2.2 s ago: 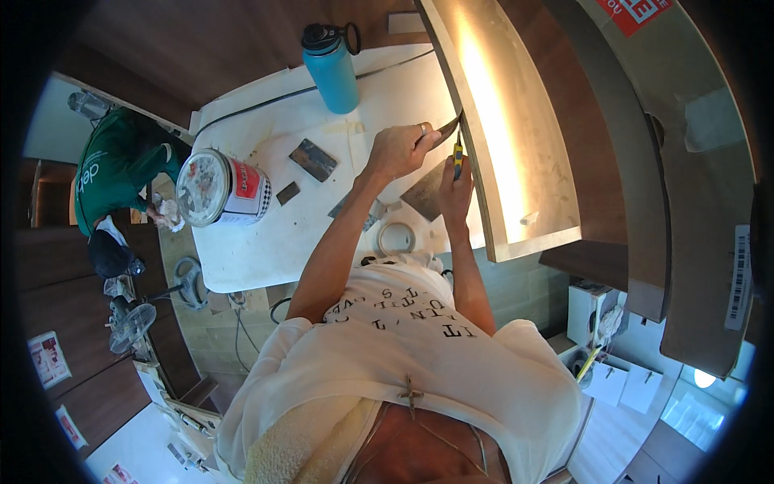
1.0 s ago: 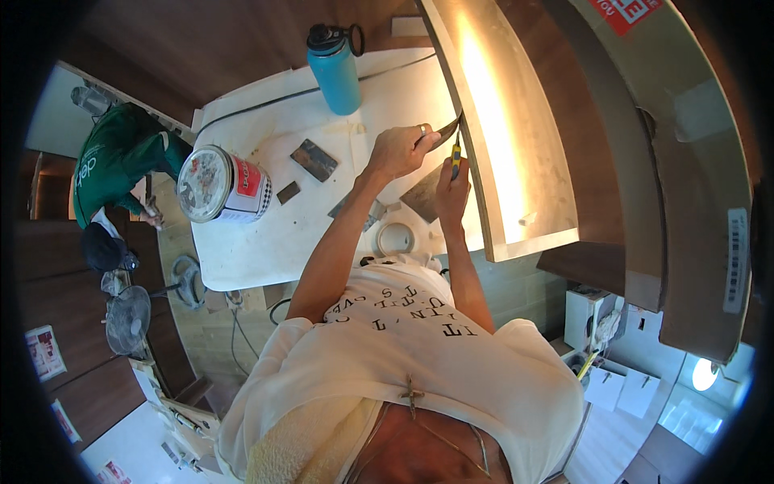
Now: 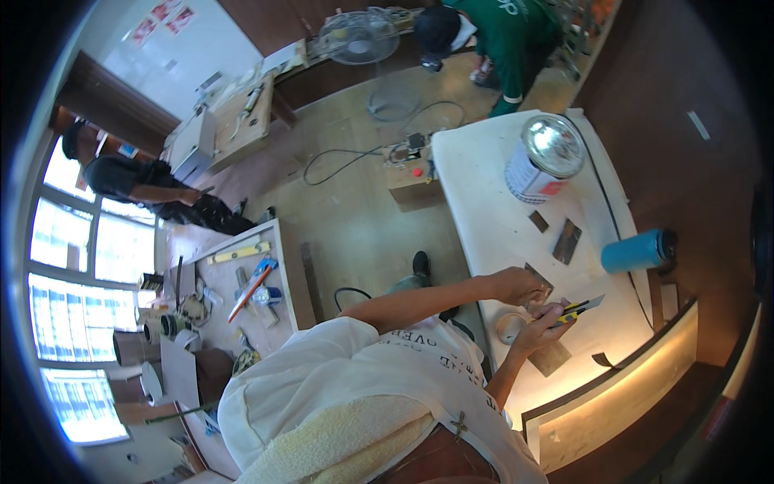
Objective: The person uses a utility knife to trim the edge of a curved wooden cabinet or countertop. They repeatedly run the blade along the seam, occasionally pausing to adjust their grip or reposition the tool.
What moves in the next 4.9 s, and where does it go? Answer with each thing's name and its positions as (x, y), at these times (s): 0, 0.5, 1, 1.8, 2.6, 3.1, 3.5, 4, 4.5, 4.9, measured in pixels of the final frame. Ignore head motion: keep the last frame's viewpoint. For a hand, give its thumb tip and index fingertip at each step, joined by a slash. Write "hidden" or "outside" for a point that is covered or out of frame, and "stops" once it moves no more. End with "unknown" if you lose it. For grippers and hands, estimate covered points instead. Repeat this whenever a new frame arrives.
yellow utility knife: (572, 313) (540, 290) (587, 401) (355, 237) (342, 246) (303, 259) (266, 283) (312, 251) (366, 214) (454, 178)
left hand: (538, 297)/(536, 297) (487, 314)/(483, 309) (420, 324)/(422, 319) (400, 331)/(401, 327) (399, 336)/(404, 332) (397, 347)/(403, 345) (361, 332)/(363, 330) (417, 318)/(419, 316) (472, 318)/(475, 317) (485, 345)/(487, 348)
right hand: (560, 307)/(562, 301) (533, 286)/(534, 277) (581, 374)/(576, 340) (347, 246)/(362, 234) (335, 257)/(350, 247) (297, 269)/(309, 258) (269, 293)/(269, 277) (317, 263)/(317, 246) (370, 225)/(376, 208) (450, 192)/(467, 179)

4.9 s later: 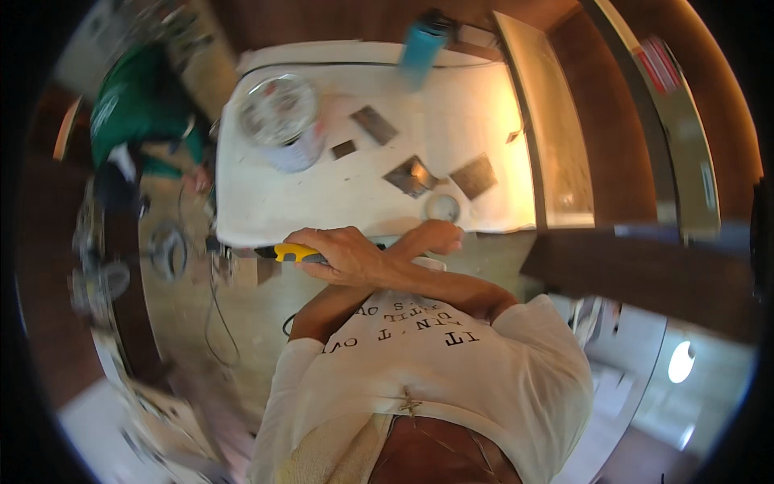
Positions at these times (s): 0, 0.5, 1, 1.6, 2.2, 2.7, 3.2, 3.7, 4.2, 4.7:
yellow utility knife: (290, 253) (530, 210) (504, 196) (503, 155) (508, 152) (501, 171) (512, 149) (492, 185) (512, 147) (506, 150)
left hand: (454, 247)/(456, 243) (513, 148)/(504, 134) (505, 145)/(501, 137) (515, 137)/(499, 141) (519, 138)/(501, 143) (515, 137)/(497, 139) stops
right hand: (306, 263)/(296, 239) (512, 210)/(514, 204) (494, 198)/(498, 194) (499, 159)/(500, 155) (503, 158)/(503, 155) (497, 176)/(496, 174) (506, 153)/(507, 150) (492, 177)/(492, 176) (505, 149)/(504, 148) (501, 155)/(502, 152)

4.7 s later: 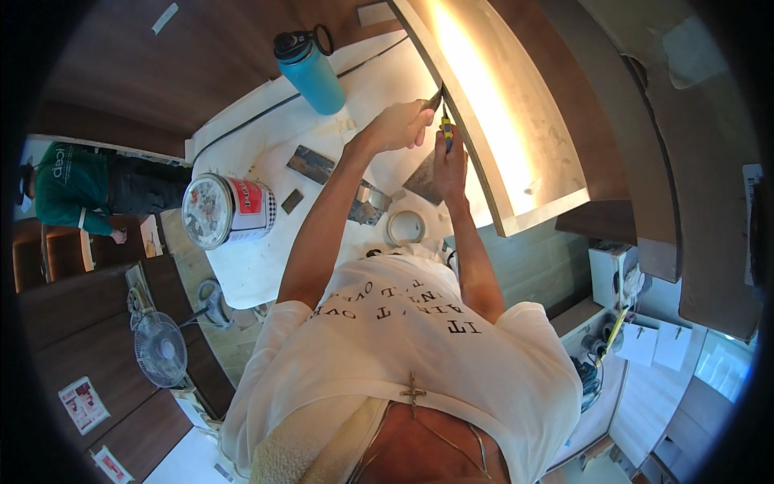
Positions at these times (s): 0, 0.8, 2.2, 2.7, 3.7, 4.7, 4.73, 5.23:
right hand: (441, 136)/(444, 130) (442, 128)/(443, 123) (441, 131)/(445, 126) (437, 131)/(441, 126) (439, 136)/(443, 132) (441, 148)/(444, 145) (440, 143)/(444, 140) (438, 118)/(438, 119)

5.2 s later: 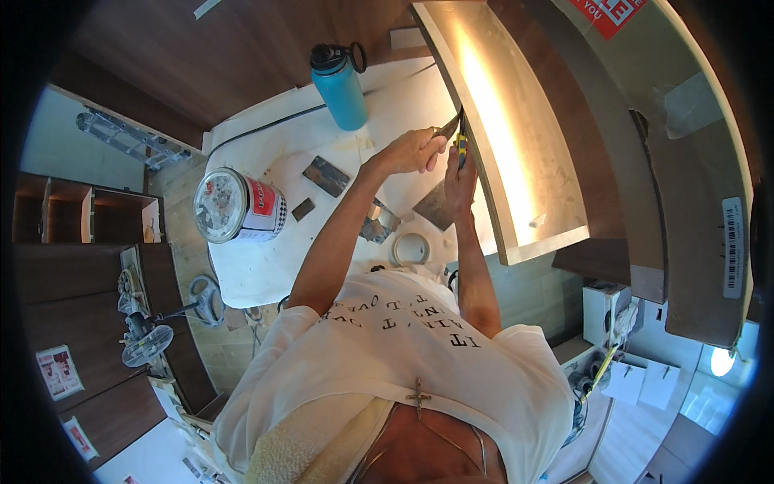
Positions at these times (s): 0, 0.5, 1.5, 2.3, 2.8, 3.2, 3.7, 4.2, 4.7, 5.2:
yellow utility knife: (461, 143) (461, 148) (449, 181) hidden hidden hidden (424, 181) (464, 214) (469, 208) (471, 192)
left hand: (436, 149)/(434, 153) (433, 159)/(435, 153) (440, 137)/(432, 118) outside unknown
right hand: (456, 148)/(455, 148) (454, 166)/(457, 149) (440, 172)/(447, 180) (411, 168)/(416, 172) (402, 170)/(407, 170) (394, 172)/(399, 170) (416, 178)/(418, 174) (453, 219)/(456, 216) (461, 214)/(463, 211) (462, 195)/(463, 189)

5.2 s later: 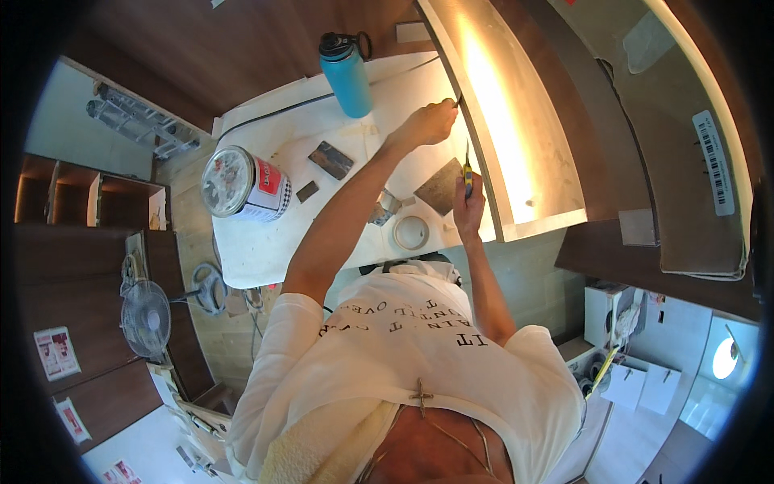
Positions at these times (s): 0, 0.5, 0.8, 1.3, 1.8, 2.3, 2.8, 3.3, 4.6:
yellow utility knife: (468, 177) (458, 138) (460, 133) (460, 144) (459, 138) (460, 130) (461, 147) (459, 131) (461, 132)
left hand: (442, 120)/(443, 121) (440, 118)/(449, 104) (445, 118)/(445, 114) (437, 126)/(450, 109) (444, 119)/(443, 115) (444, 111)/(436, 124) (440, 124)/(443, 118) (440, 111)/(434, 124) (439, 113)/(431, 129)
right hand: (459, 179)/(461, 174) (449, 140)/(453, 141) (451, 136)/(455, 137) (452, 147)/(455, 148) (451, 139)/(454, 140) (453, 134)/(457, 133) (454, 149)/(457, 146) (451, 134)/(453, 136) (452, 132)/(454, 134)

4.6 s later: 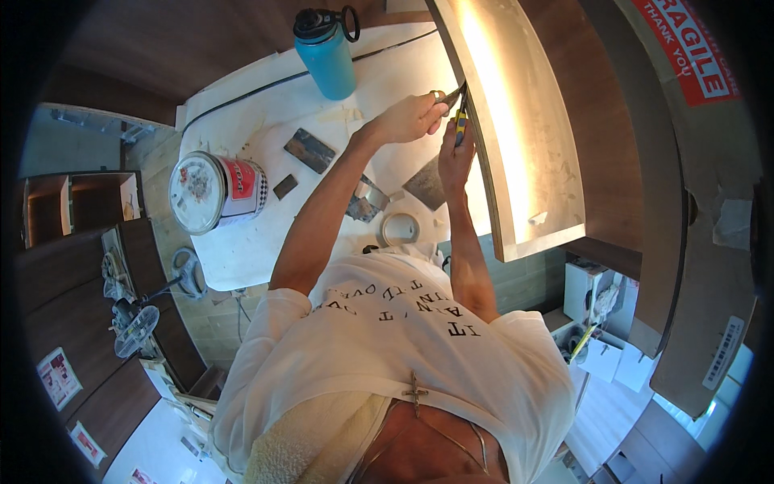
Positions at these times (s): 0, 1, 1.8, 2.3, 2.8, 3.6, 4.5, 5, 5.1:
left hand: (440, 106)/(429, 122) (438, 104)/(426, 121) (436, 106)/(428, 111) (436, 105)/(424, 119) (433, 111)/(431, 109) (430, 105)/(424, 111) stops

